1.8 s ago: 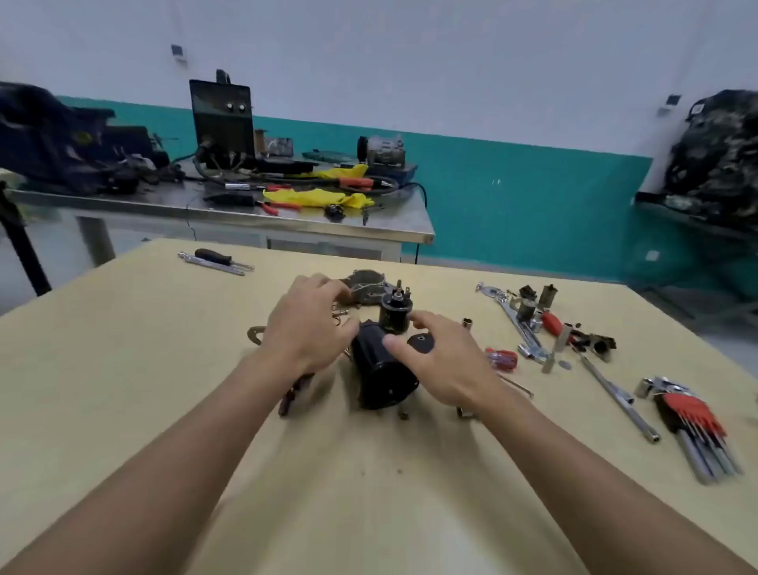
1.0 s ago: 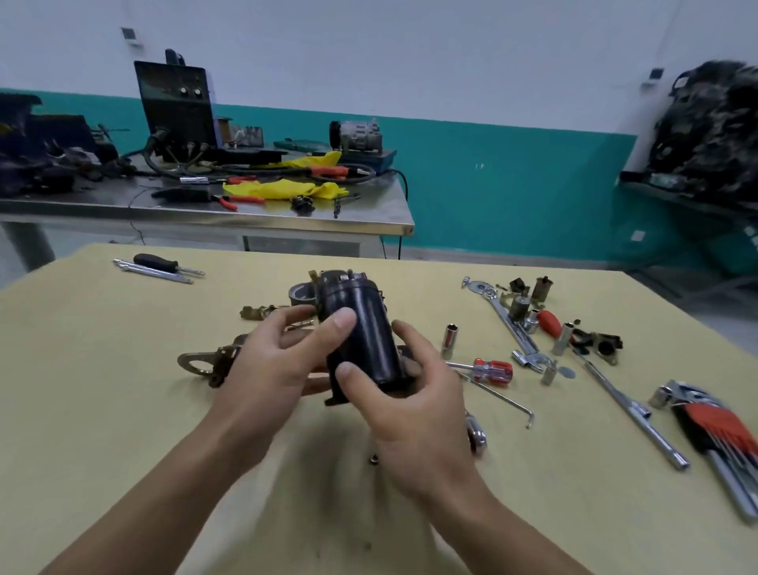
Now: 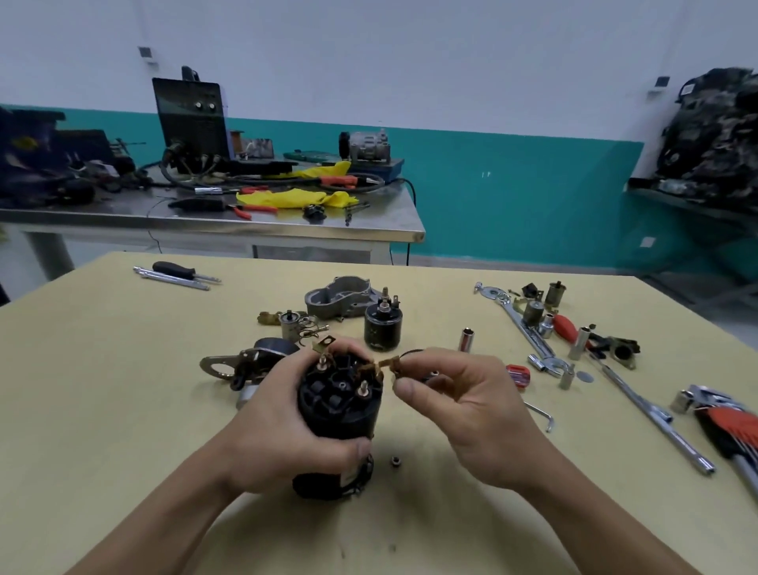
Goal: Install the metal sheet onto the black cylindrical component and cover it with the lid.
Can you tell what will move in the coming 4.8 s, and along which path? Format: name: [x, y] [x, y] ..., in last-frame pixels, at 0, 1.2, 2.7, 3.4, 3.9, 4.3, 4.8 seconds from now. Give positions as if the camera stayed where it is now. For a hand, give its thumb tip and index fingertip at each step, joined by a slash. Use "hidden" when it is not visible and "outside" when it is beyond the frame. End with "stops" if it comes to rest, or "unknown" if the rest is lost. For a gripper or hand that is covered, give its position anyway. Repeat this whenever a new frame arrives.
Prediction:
black cylindrical motor housing: [338, 421] [325, 428] [319, 425] [327, 424] [328, 429] [322, 426] [320, 415]
brass terminal sheet with lead: [381, 368] [379, 419] [370, 416] [375, 422] [372, 409] [364, 435] [341, 434]
left hand: [363, 448]/[375, 364] [339, 402]/[366, 326] [346, 374]/[338, 283] [315, 315]/[360, 321] [323, 322]/[364, 330] [333, 350]/[343, 329] [329, 348]/[350, 330]
right hand: [392, 382]/[382, 368] [371, 387]/[364, 385] [364, 378]/[354, 363] [367, 382]/[355, 368] [372, 384]/[355, 385] [353, 387]/[341, 381] [344, 393]/[334, 364]

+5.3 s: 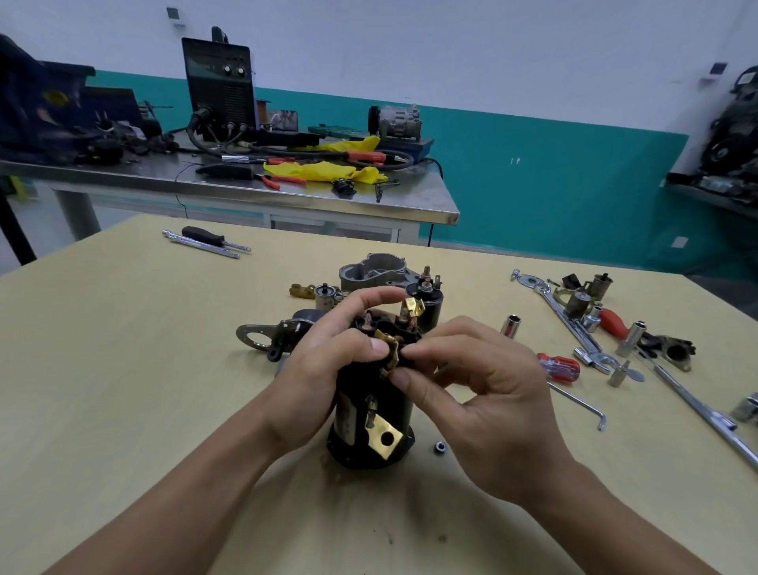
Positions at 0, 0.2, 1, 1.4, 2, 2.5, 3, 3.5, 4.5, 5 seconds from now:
black cylindrical motor housing: [371, 395] [371, 397] [373, 402] [376, 401] [371, 396] [376, 403] [383, 404] [390, 407] [387, 405] [381, 400]
brass terminal sheet with lead: [381, 429] [381, 432] [407, 446] [421, 441] [410, 433] [418, 451] [407, 465] [408, 487] [408, 473] [392, 456]
left hand: [376, 353]/[403, 295] [377, 355]/[405, 297] [394, 360]/[415, 287] [402, 364]/[418, 291] [377, 333]/[408, 303] [381, 361]/[406, 308] [404, 363]/[418, 302] [438, 397]/[433, 306] [424, 375]/[428, 322] [413, 351]/[409, 328]
right hand: [397, 366]/[396, 350] [401, 360]/[400, 362] [417, 361]/[394, 345] [424, 351]/[402, 337] [400, 372]/[387, 327] [392, 385]/[392, 349] [480, 327]/[468, 295] [443, 336]/[424, 328] [434, 323]/[403, 359] [452, 383]/[438, 333]

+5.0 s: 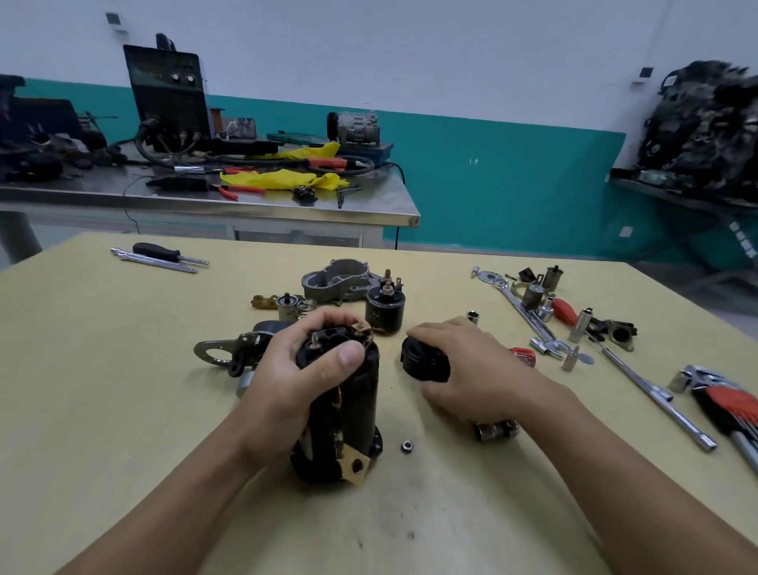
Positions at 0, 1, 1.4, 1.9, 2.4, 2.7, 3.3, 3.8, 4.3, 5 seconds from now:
black cylindrical motor housing: [340, 405] [336, 407] [332, 412] [330, 405] [335, 409] [333, 409] [335, 401] [349, 392] [361, 394] [357, 396]
brass terminal sheet with lead: [353, 460] [343, 485] [329, 479] [336, 470] [344, 475] [339, 476] [364, 449] [384, 422] stops
round black lid: [424, 358] [354, 335] [360, 351] [335, 338] [333, 343] [331, 342] [337, 331] [347, 322] [361, 329] [358, 329]
left hand: [366, 355]/[367, 332] [308, 304]/[378, 311] [304, 293]/[375, 298] [292, 285]/[368, 295] [296, 284]/[376, 293] [289, 282]/[375, 298] [319, 310]/[368, 309] [343, 361]/[350, 290] [358, 355]/[372, 310] [344, 324]/[364, 303]
right hand: [416, 382]/[401, 334] [374, 370]/[311, 306] [387, 380]/[317, 321] [323, 299]/[291, 314] [341, 284]/[285, 307] [331, 295]/[285, 310] [339, 300]/[311, 310] [379, 289]/[333, 303] [387, 288]/[343, 297] [372, 308]/[344, 303]

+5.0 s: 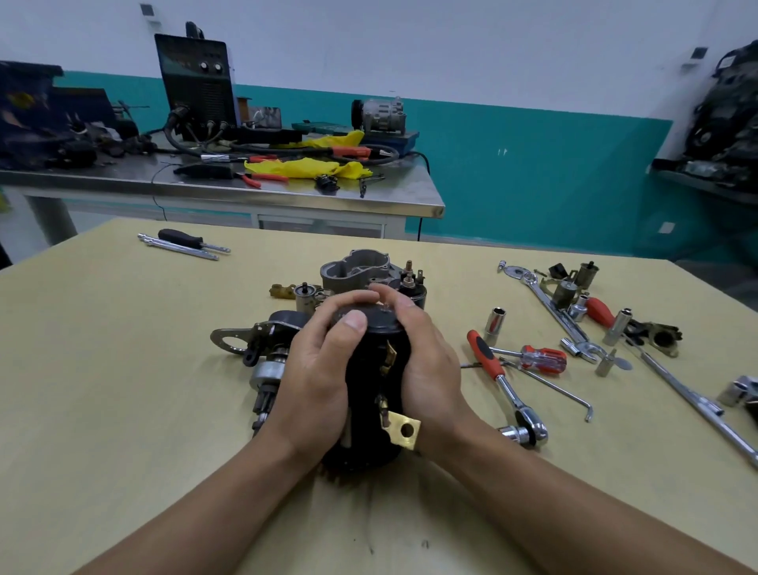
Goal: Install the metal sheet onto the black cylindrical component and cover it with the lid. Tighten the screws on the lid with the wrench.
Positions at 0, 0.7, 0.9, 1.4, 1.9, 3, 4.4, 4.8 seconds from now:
black cylindrical motor housing: [373, 394] [347, 397] [353, 401] [354, 405] stops
brass terminal sheet with lead: [400, 427] [367, 444] [369, 466] [370, 470] [376, 477] [376, 473] stops
round black lid: [375, 322] [360, 332] [371, 344] [377, 346] [383, 350] [383, 347] [382, 343] [377, 345]
small steel nut: [422, 448] [422, 448] [417, 416] [400, 321] [402, 332] stops
left hand: [361, 317]/[383, 295] [344, 333]/[383, 311] [358, 346]/[398, 319] [366, 345]/[401, 311] [370, 347]/[395, 302] [370, 344]/[395, 299] [364, 341]/[393, 297] [404, 365]/[406, 308]
right hand: [392, 301]/[362, 294] [417, 459]/[403, 425] [425, 440]/[410, 438] [402, 322]/[403, 316] [404, 330]/[392, 325] [398, 339]/[398, 332] [434, 350]/[393, 321] [430, 308]/[413, 315]

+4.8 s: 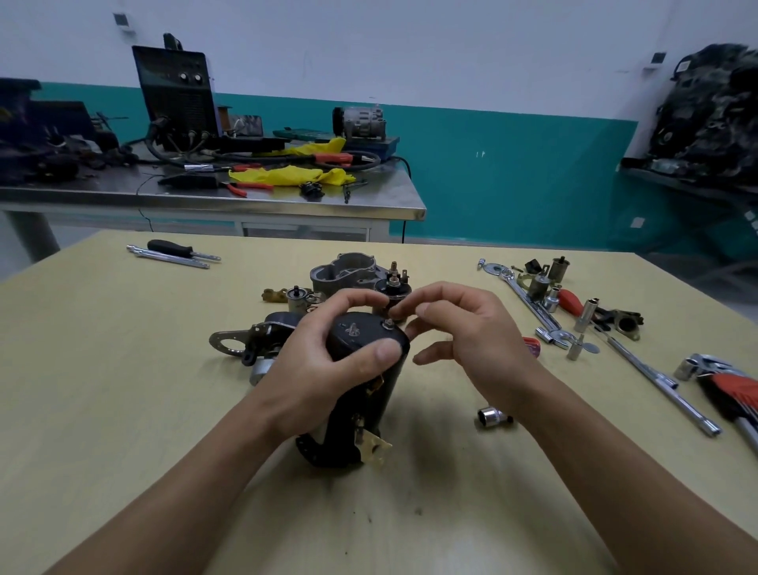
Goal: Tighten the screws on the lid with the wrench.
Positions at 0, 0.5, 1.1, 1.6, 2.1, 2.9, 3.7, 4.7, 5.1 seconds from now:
black cylindrical motor housing: [353, 392] [211, 300] [244, 324] [217, 329] [210, 335] [339, 406] [365, 421] [397, 390] [403, 393]
brass terminal sheet with lead: [371, 445] [207, 325] [241, 360] [191, 359] [172, 369] [370, 462] [410, 469] [434, 440] [439, 449]
round black lid: [367, 337] [170, 233] [223, 268] [204, 262] [200, 266] [361, 342] [405, 358] [436, 335] [446, 349]
small steel nut: hidden hidden hidden hidden [297, 377] [400, 309] hidden [439, 326] [437, 328]
left hand: [392, 352]/[392, 304] [155, 225]/[188, 212] [227, 257]/[253, 250] [194, 255]/[233, 250] [186, 257]/[237, 254] [406, 363]/[392, 332] [458, 384]/[440, 343] [484, 362]/[464, 334] [488, 374]/[471, 346]
right hand: [414, 303]/[399, 309] [348, 328]/[345, 325] [277, 326]/[283, 336] [311, 379]/[267, 357] [329, 332]/[319, 327] [403, 317]/[406, 317] [382, 321]/[404, 359] [441, 323]/[443, 337] [433, 306]/[450, 365]

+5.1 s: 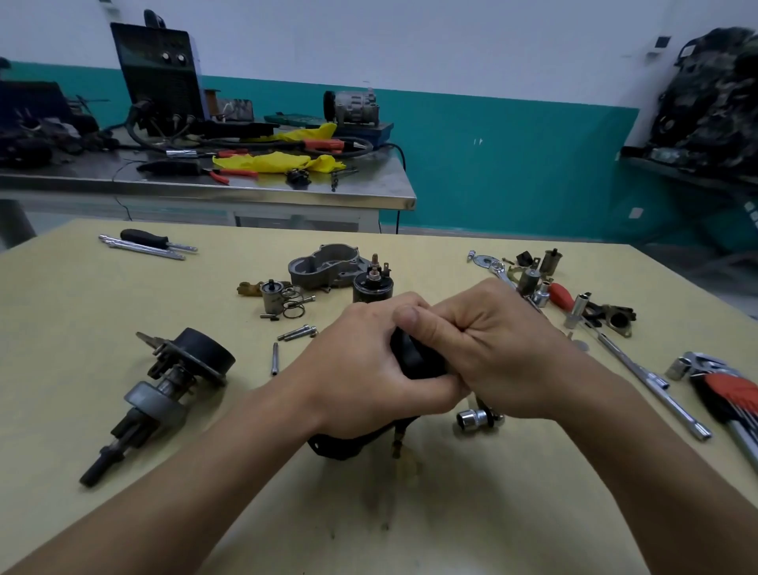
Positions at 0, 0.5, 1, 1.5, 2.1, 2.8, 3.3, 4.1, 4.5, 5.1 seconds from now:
black cylindrical motor housing: [373, 397] [369, 392] [359, 386] [339, 389] [336, 386] [315, 421] stops
brass terminal sheet with lead: [405, 462] [400, 456] [392, 455] [353, 465] [355, 460] [357, 515] hidden hidden hidden hidden
round black lid: [417, 352] [406, 338] [392, 335] [358, 341] [359, 338] [328, 383] stops
small steel nut: hidden hidden [414, 326] [382, 328] [383, 325] hidden hidden hidden hidden hidden
small steel nut: [407, 329] [405, 332] [387, 328] [340, 333] [340, 329] hidden hidden hidden hidden hidden
red-handled ratchet wrench: [467, 386] [467, 386] [467, 386] [429, 396] [557, 348] [659, 323] [727, 345] outside [734, 325] outside
short chrome socket: [471, 420] [471, 420] [471, 420] [398, 388] [481, 312] [478, 355] stops
small chrome socket: hidden hidden hidden hidden hidden hidden hidden [461, 312] [485, 293] [572, 225]
left hand: [462, 380]/[445, 348] [457, 369]/[432, 330] [436, 364]/[420, 321] [385, 372]/[390, 318] [385, 363]/[376, 286] [498, 263]/[444, 223] [549, 301]/[514, 275] [512, 274]/[531, 292] [464, 309]/[451, 300] [534, 238]/[560, 237]
right hand: [398, 306]/[423, 368] [450, 270]/[420, 329] [484, 348]/[443, 344] [422, 397]/[403, 389] [490, 293]/[494, 321] [569, 265]/[559, 282] [630, 285]/[617, 300] [668, 279]/[645, 289] [643, 275]/[620, 290] [604, 211]/[567, 236]

